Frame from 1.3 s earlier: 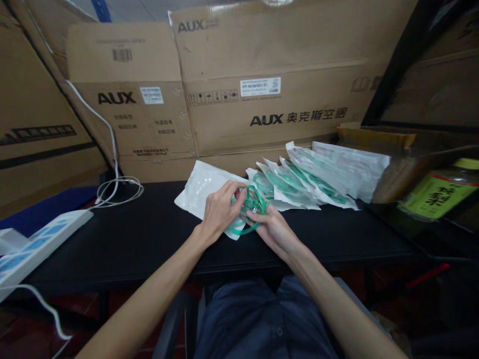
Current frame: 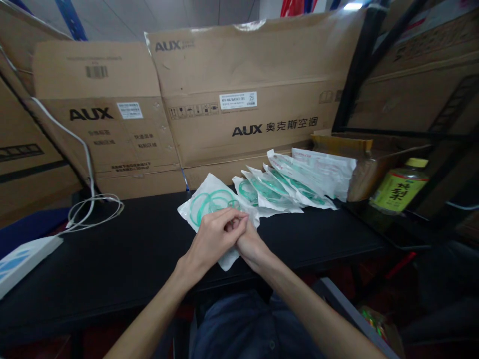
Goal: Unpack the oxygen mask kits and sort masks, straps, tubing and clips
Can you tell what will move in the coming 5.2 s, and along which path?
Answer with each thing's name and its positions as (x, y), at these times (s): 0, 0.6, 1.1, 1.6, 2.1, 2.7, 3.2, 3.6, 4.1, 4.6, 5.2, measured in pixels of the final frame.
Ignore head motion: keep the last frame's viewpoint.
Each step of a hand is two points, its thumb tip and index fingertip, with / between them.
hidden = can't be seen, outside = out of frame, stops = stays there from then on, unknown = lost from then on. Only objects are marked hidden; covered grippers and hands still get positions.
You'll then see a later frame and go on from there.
green oxygen mask with attached tubing: (216, 207) (221, 193) (207, 191) (204, 183) (235, 189) (277, 149) (303, 166) hidden hidden hidden hidden
white and clear pouch: (217, 213) (223, 198) (211, 197) (207, 189) (237, 196) (279, 154) (304, 167) (309, 168) (305, 173) (302, 172) (297, 169)
white pouch with pink print: (326, 167) (326, 167) (326, 167) (326, 167) (326, 167) (326, 167) (326, 167) (326, 167) (326, 167) (319, 164) (301, 159)
left hand: (244, 220)/(249, 220) (207, 195)/(213, 197) (210, 193)/(212, 188) (200, 185)/(203, 178) (229, 196)/(232, 191) (221, 188)/(236, 190) (228, 193)/(235, 201) (227, 193)/(229, 197) (234, 196)/(226, 191) (243, 194)/(238, 196) (249, 197)/(241, 186)

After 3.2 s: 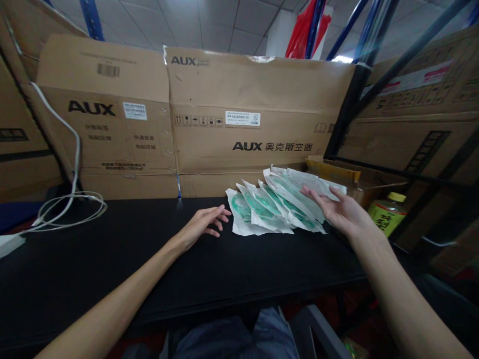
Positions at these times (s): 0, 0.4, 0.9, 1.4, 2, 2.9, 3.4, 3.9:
white pouch with pink print: (322, 184) (322, 184) (322, 184) (314, 189) (298, 183) (308, 187) stops
left hand: (224, 207)/(230, 215) (223, 207)/(224, 210) (228, 210)/(221, 203) (237, 208)/(232, 209) (243, 212)/(235, 199) (299, 189)/(290, 190) (290, 190)/(283, 192) (297, 184)/(291, 183)
right hand: (325, 185)/(311, 190) (309, 201)/(321, 180) (314, 198)/(326, 186) (311, 202)/(313, 206) (301, 187)/(304, 192) (321, 186)/(327, 199) (306, 196)/(315, 206) (316, 200)/(317, 185)

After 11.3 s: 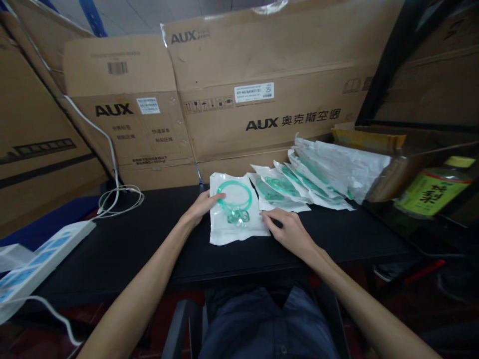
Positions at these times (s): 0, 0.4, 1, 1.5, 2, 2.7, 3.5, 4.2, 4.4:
white and clear pouch: (236, 207) (229, 200) (228, 188) (226, 192) (229, 190) (234, 194) (214, 197) (223, 201) (222, 200)
clear mask with green strap: (237, 215) (234, 205) (232, 196) (230, 196) (238, 203) (240, 206) (265, 234) (291, 242) (291, 243)
coiled green tubing: (235, 194) (225, 188) (221, 176) (218, 183) (223, 182) (229, 189) (242, 218) (265, 219) (264, 220)
left hand: (226, 195)/(225, 194) (217, 188)/(218, 188) (210, 182)/(216, 180) (212, 187)/(216, 186) (222, 191)/(223, 188) (209, 180)/(224, 186) (189, 186)/(175, 182) (218, 205)/(223, 201) (220, 210)/(222, 202)
right hand: (264, 217)/(255, 220) (262, 219)/(252, 221) (250, 214)/(246, 204) (247, 195)/(244, 192) (238, 191)/(238, 193) (233, 200)/(234, 193) (256, 224)/(252, 221) (285, 229)/(277, 226) (285, 229)/(277, 226)

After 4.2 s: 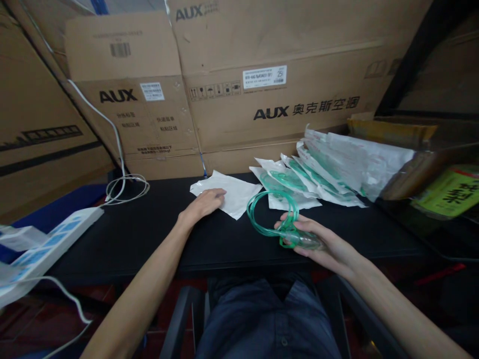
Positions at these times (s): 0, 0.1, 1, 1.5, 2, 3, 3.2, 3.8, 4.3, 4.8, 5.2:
white and clear pouch: (228, 192) (227, 192) (225, 182) (230, 182) stops
clear mask with green strap: (299, 237) (299, 238) (298, 239) (299, 240) (262, 225) (261, 230) (263, 231) (260, 233) (260, 231) (258, 233) (259, 229)
coiled green tubing: (272, 212) (271, 213) (270, 213) (270, 214) (236, 217) (232, 215) (233, 217) (234, 219) (233, 220) stops
left hand: (223, 197)/(228, 193) (225, 202)/(227, 194) (231, 192)/(232, 191) (231, 189)/(234, 185) (231, 195)/(235, 198) (246, 238)/(242, 235) (246, 238)/(248, 231) (240, 233)/(242, 233) (239, 230)/(243, 228) (232, 229)/(241, 230) (237, 226)/(242, 224)
right hand: (293, 224)/(284, 221) (293, 224)/(284, 221) (293, 226)/(282, 221) (293, 227)/(283, 222) (256, 213)/(244, 213) (255, 244)/(250, 217) (257, 239)/(251, 222) (252, 238)/(244, 229) (246, 232)/(241, 232) (244, 236)/(238, 231) (247, 230)/(243, 232)

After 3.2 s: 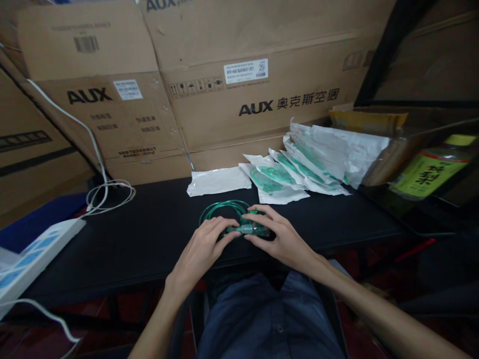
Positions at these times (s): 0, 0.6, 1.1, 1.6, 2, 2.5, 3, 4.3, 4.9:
clear mask with green strap: (254, 227) (251, 230) (251, 227) (249, 229) (249, 225) (247, 227) (247, 225) (271, 223) (268, 224)
coiled green tubing: (223, 216) (223, 218) (222, 220) (221, 222) (223, 223) (221, 222) (220, 224) (209, 223) (212, 224)
left hand: (237, 236)/(239, 229) (231, 232)/(233, 231) (230, 229)/(233, 226) (223, 228)/(232, 229) (228, 225)/(233, 222) (223, 224)/(229, 227) (223, 230)/(227, 242) (187, 218)/(187, 218) (197, 215)/(192, 219)
right hand: (248, 235)/(241, 219) (243, 236)/(235, 227) (236, 231)/(232, 231) (235, 234)/(229, 230) (237, 228)/(234, 230) (235, 230)/(230, 230) (245, 235)/(240, 230) (268, 212)/(260, 212) (266, 215)/(259, 213)

